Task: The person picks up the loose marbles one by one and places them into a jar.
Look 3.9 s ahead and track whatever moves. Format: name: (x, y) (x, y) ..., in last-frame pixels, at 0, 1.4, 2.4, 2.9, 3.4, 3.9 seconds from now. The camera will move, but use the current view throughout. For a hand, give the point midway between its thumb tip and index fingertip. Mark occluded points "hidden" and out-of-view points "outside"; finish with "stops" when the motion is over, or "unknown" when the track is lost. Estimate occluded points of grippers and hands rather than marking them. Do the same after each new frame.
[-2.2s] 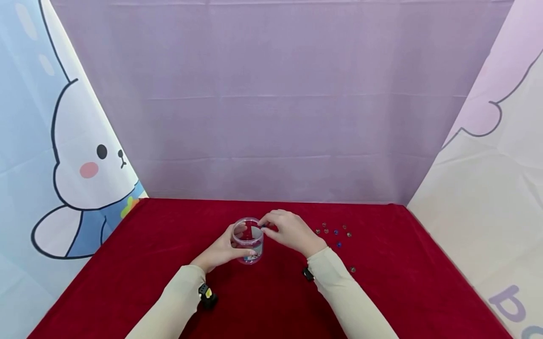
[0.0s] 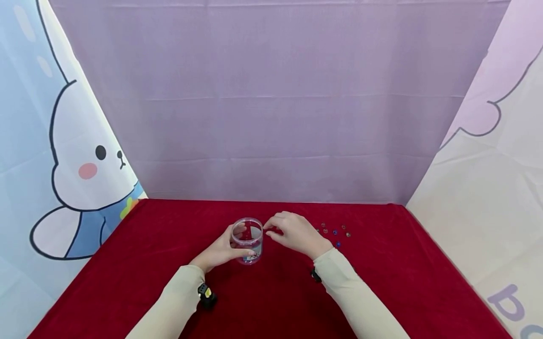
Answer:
right hand: (264, 234) (301, 243) (312, 254) stops

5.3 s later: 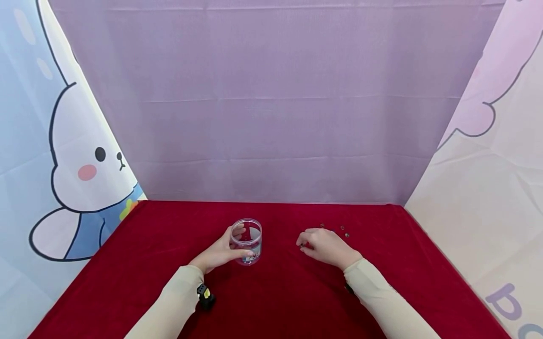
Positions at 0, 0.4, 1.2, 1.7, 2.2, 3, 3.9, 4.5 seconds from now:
amber glass marble: (301, 246) (296, 243) (281, 235) (271, 229) (261, 228) (255, 229) hidden hidden
right hand: (298, 250) (294, 247) (278, 240) (268, 234) (258, 232) (253, 233) (253, 233) (264, 234)

